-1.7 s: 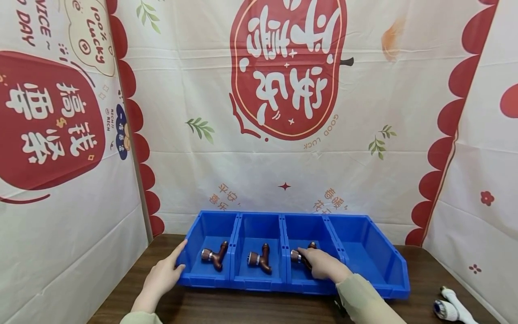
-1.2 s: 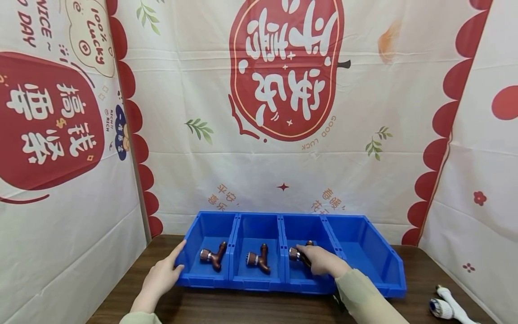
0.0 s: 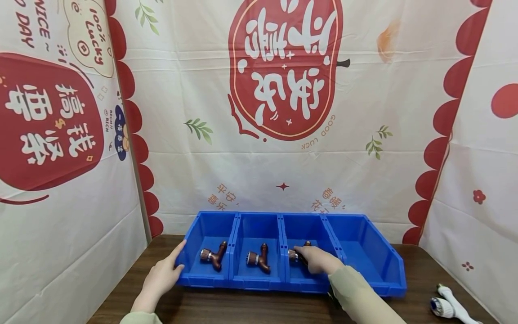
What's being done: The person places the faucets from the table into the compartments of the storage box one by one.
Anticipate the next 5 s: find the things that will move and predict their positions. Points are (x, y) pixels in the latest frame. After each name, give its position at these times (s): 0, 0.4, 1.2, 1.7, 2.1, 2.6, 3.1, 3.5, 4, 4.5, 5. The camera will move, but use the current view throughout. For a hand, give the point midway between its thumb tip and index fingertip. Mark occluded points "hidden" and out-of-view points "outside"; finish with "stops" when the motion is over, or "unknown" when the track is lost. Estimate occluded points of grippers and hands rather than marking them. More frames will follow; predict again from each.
right hand: (311, 257) (310, 259) (310, 259) (310, 259) (311, 260) (311, 261) (311, 258) (310, 251) (324, 239) (358, 234) (408, 242)

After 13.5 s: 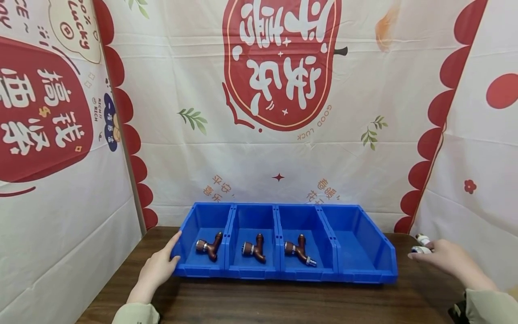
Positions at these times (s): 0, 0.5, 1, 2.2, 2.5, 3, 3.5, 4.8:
white faucet: (425, 247) (422, 245) (420, 242) (415, 236) (413, 235) (413, 234) (410, 232) (400, 229)
right hand: (428, 255) (425, 254) (421, 251) (416, 245) (415, 243) (414, 242) (412, 239) (402, 234)

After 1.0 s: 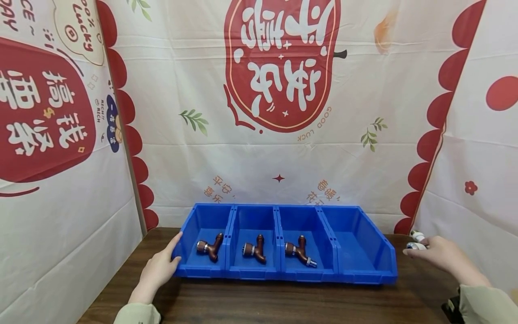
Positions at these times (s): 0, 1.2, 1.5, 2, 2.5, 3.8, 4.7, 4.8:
white faucet: (420, 243) (415, 237) (413, 236) (413, 234) (410, 233) (399, 230) (390, 228) (389, 227)
right hand: (421, 252) (416, 245) (414, 244) (414, 242) (411, 239) (402, 234) (392, 234) (391, 234)

